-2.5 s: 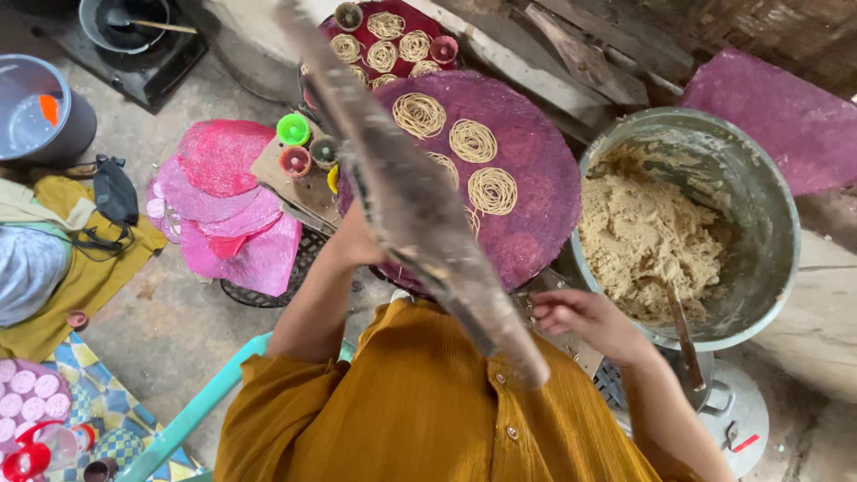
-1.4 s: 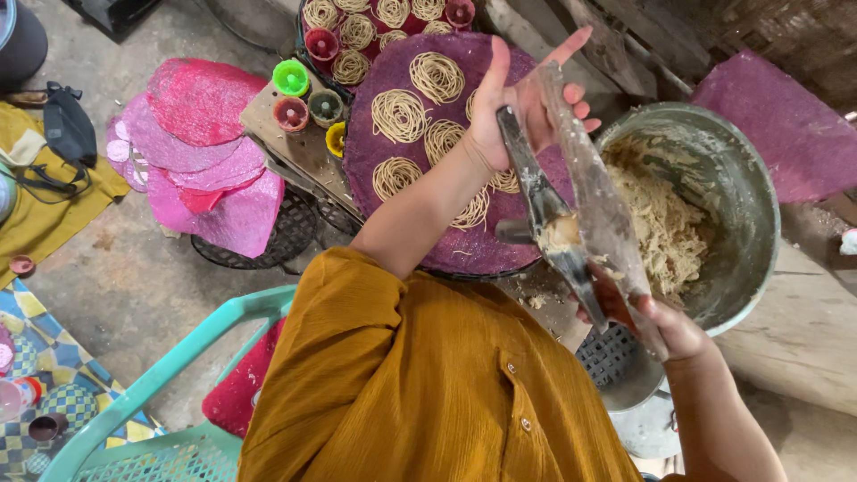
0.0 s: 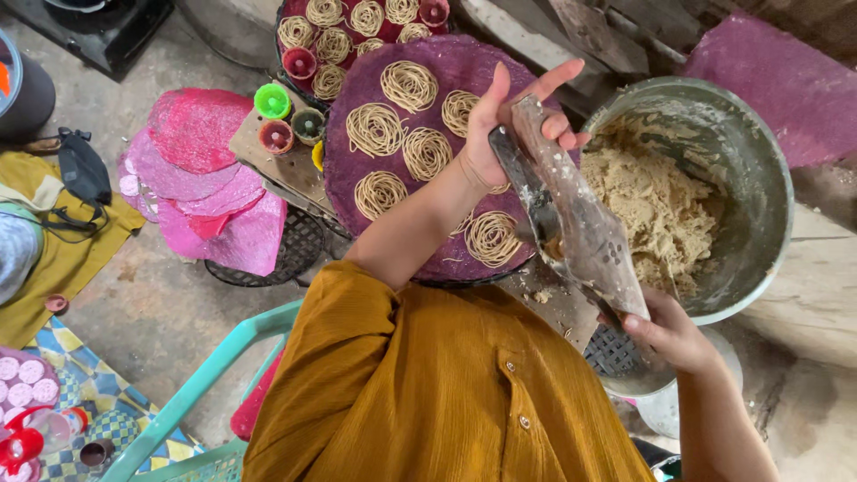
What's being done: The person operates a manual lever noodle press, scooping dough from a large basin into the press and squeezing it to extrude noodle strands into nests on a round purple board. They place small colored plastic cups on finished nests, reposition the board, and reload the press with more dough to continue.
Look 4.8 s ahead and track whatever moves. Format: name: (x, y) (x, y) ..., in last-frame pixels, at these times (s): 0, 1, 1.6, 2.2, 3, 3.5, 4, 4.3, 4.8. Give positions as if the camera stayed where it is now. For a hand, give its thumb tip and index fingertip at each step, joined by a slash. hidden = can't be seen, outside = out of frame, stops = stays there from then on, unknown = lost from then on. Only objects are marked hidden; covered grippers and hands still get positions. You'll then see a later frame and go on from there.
noodle press body with dark handles and metal barrel: (549, 238) (570, 201) (556, 207) (579, 147) (546, 130) (538, 138) (560, 124) (647, 110) (707, 220)
wooden press plunger with handles: (583, 221) (599, 175) (589, 191) (608, 127) (572, 107) (560, 128) (583, 110) (696, 83) (794, 203)
left hand: (496, 62)/(583, 61) outside (489, 22)/(571, 11) outside outside outside outside outside (675, 202)/(668, 202)
right hand: (631, 325)/(609, 301) (649, 271)/(631, 271) (625, 278)/(617, 286) (654, 195)/(624, 212) (624, 171)/(621, 191) (607, 186)/(603, 182) (624, 182)/(609, 186) (701, 188)/(649, 194) (730, 221)/(770, 190)

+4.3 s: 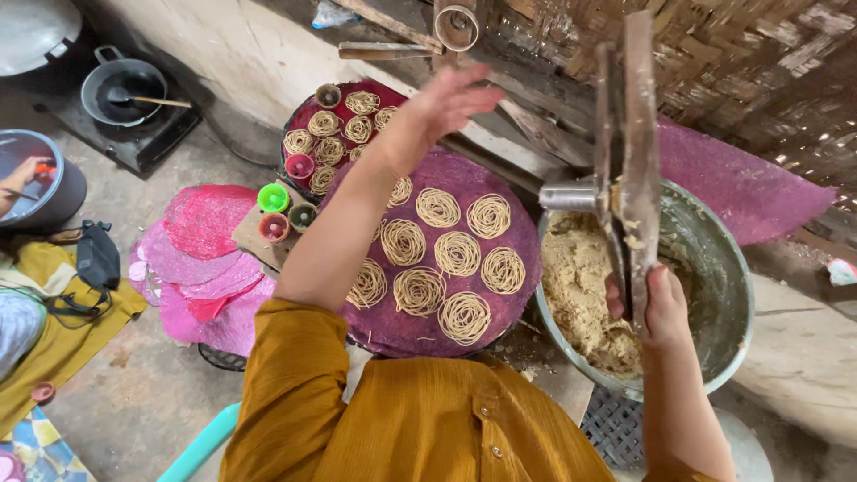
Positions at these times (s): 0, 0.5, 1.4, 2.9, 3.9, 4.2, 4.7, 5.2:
noodle press body with dark handles and metal barrel: (603, 197) (671, 295) (627, 316) (559, 236) (612, 285) (606, 264) (617, 287) (591, 252)
wooden press plunger with handles: (640, 174) (740, 279) (854, 396) (584, 342) (557, 326) (556, 318) (558, 330) (566, 322)
wooden-handled dough spatula: (658, 387) (658, 387) (658, 387) (639, 356) (768, 370) (854, 356) (798, 365) (777, 344)
left hand: (452, 81)/(496, 70) (641, 278)/(634, 278) (604, 322)/(626, 297) (559, 257)/(582, 235) (592, 283)/(601, 262) (582, 266)/(591, 246) (582, 283)/(600, 268) (585, 245)/(586, 231)
right hand: (663, 264)/(618, 271) (686, 297)/(717, 267) outside (635, 355)/(638, 346) (686, 331)/(691, 328) (805, 344)/(848, 366) (717, 331)/(710, 325) (755, 339)/(786, 341)

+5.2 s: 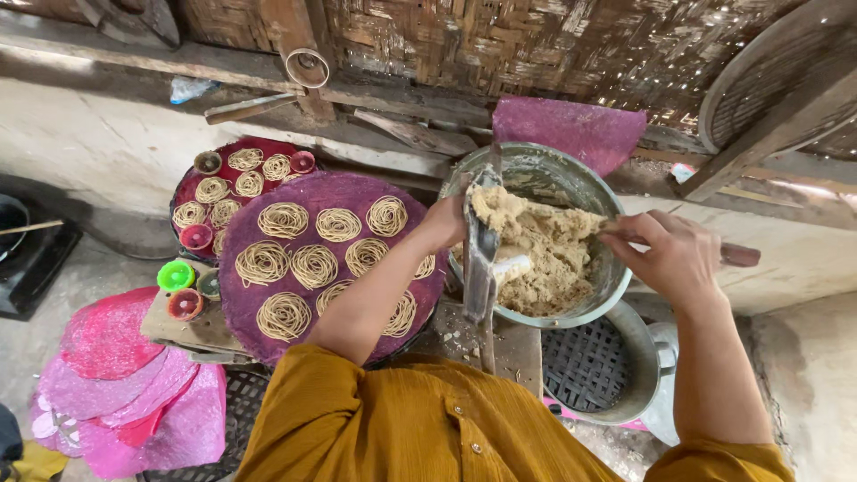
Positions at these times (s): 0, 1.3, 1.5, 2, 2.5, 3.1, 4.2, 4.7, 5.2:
noodle press body with dark handles and metal barrel: (482, 221) (502, 227) (493, 225) (491, 213) (493, 214) (369, 196) (422, 273) (204, 268) (203, 307)
wooden press plunger with handles: (485, 288) (526, 300) (494, 276) (496, 278) (495, 279) (478, 276) (437, 243) (234, 322) hidden
wooden-handled dough spatula: (623, 233) (552, 247) (558, 265) (555, 265) (571, 246) hidden (569, 298) stops
left hand: (474, 216)/(472, 205) (496, 223)/(484, 207) (478, 231)/(474, 202) (482, 223)/(477, 198) (484, 219)/(482, 206) (412, 226)/(413, 195) (446, 284)/(439, 262) (327, 311)/(312, 280) (253, 321)/(233, 296)
right hand: (608, 235)/(626, 228) (555, 251)/(554, 247) (565, 279)/(568, 275) (563, 274)/(568, 266) (578, 262)/(582, 261) (559, 283)/(542, 257) (453, 329)/(480, 260) (622, 140)/(624, 136) (580, 133)/(570, 104)

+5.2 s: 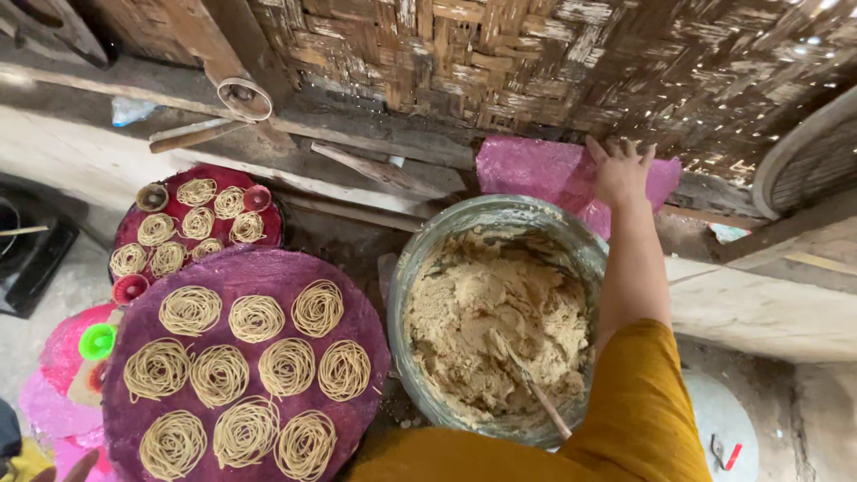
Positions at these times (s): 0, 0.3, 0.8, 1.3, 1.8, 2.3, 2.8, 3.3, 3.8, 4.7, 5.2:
noodle press body with dark handles and metal barrel: (55, 451) (54, 481) outside outside outside outside outside outside outside outside outside
purple mesh sheet: (569, 177) (617, 178) (686, 255) (541, 280) (522, 296) (518, 299) (515, 299) (577, 257) (684, 224) (517, 291) (509, 298)
left hand: (127, 458)/(109, 420) (151, 465)/(135, 430) (169, 475)/(154, 444) outside/(148, 465) outside outside/(147, 471) outside/(155, 471) outside/(143, 478) outside/(143, 477) outside/(158, 473) outside/(159, 473)
right hand: (598, 169)/(588, 132) (680, 192)/(683, 199) (722, 297)/(723, 286) (537, 332)/(533, 303) (544, 316)/(565, 298) (560, 310)/(578, 292) (553, 311)/(573, 301) (673, 249)/(674, 245) (632, 229)/(629, 229) (512, 312)/(521, 296) (480, 291)/(501, 247)

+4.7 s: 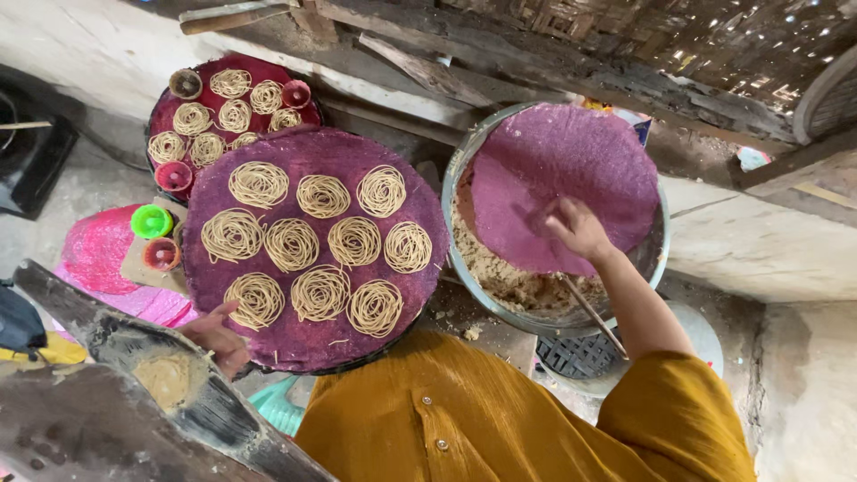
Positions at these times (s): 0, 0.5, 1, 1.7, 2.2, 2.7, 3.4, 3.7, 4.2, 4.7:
noodle press body with dark handles and metal barrel: (167, 378) (172, 376) (394, 143) (400, 160) (254, 313) (289, 317) (442, 305) (506, 343) (475, 223) (469, 230)
wooden press plunger with handles: (87, 428) (103, 429) (452, 100) (456, 132) (106, 198) (199, 206) (539, 279) (642, 256) (513, 199) (506, 210)
purple mesh sheet: (562, 187) (544, 203) (563, 205) (558, 215) (541, 201) stops
round purple board with noodle nests: (315, 248) (315, 248) (315, 248) (315, 248) (332, 230) (353, 224) (330, 248) stops
left hand: (255, 347)/(236, 323) (261, 346)/(240, 321) (419, 163)/(410, 135) (420, 189)/(414, 152) (149, 207)/(139, 172) (247, 218)/(235, 184) (344, 246)/(451, 64) (443, 287)/(528, 84) (376, 64)/(417, 65) (337, 63)/(377, 82)
right hand: (542, 219)/(546, 210) (508, 203)/(529, 164) (516, 180)/(528, 159) (467, 185)/(450, 180) (430, 198)/(418, 184) (432, 301)/(425, 286) (578, 408)/(479, 334) (638, 377)/(521, 343) (566, 262)/(519, 248) (579, 290)/(553, 257)

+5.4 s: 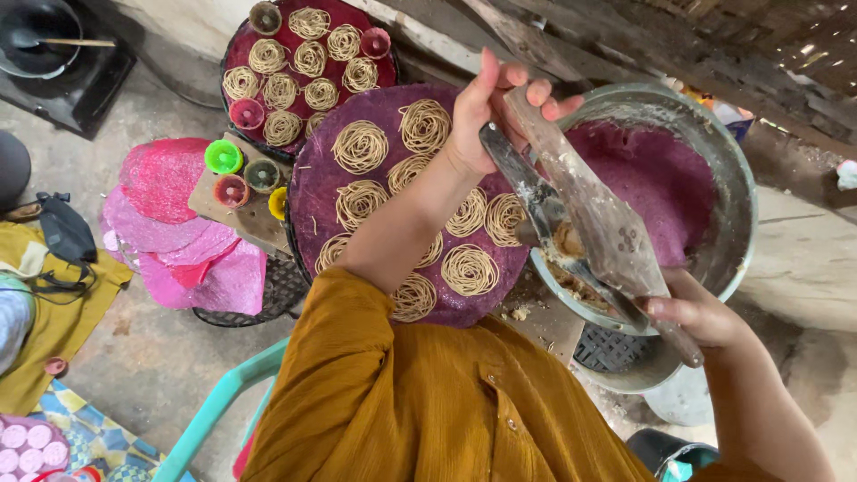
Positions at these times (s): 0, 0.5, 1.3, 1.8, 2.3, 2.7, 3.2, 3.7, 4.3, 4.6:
noodle press body with dark handles and metal barrel: (556, 234) (551, 233) (637, 218) (598, 221) (594, 233) stops
wooden press plunger with handles: (603, 221) (601, 227) (679, 216) (644, 230) (624, 247) stops
yellow plastic cup: (279, 204) (279, 204) (279, 204) (279, 204) (279, 204) (279, 204) (292, 205) (306, 221) (301, 230) (296, 231)
stack of yellow and dark plastic cups: (279, 206) (279, 206) (279, 206) (279, 206) (279, 206) (279, 206) (295, 208) (311, 211) (228, 202) (230, 217)
left hand: (481, 51)/(517, 85) (520, 214)/(518, 220) (370, 141)/(382, 109) (222, 232)/(238, 209) (256, 240)/(263, 227) (265, 188)/(271, 197) (306, 186)/(281, 192) (356, 213)/(343, 161) (204, 183)/(244, 160) (204, 201)/(244, 169)
right hand: (652, 306)/(621, 288) (639, 317)/(608, 284) (653, 267)/(637, 260) (651, 252)/(609, 254) (596, 273)/(612, 253) (548, 290)/(555, 273) (540, 277)/(548, 259) (330, 251)/(309, 177) (324, 249)/(316, 191) (314, 251)/(305, 187)

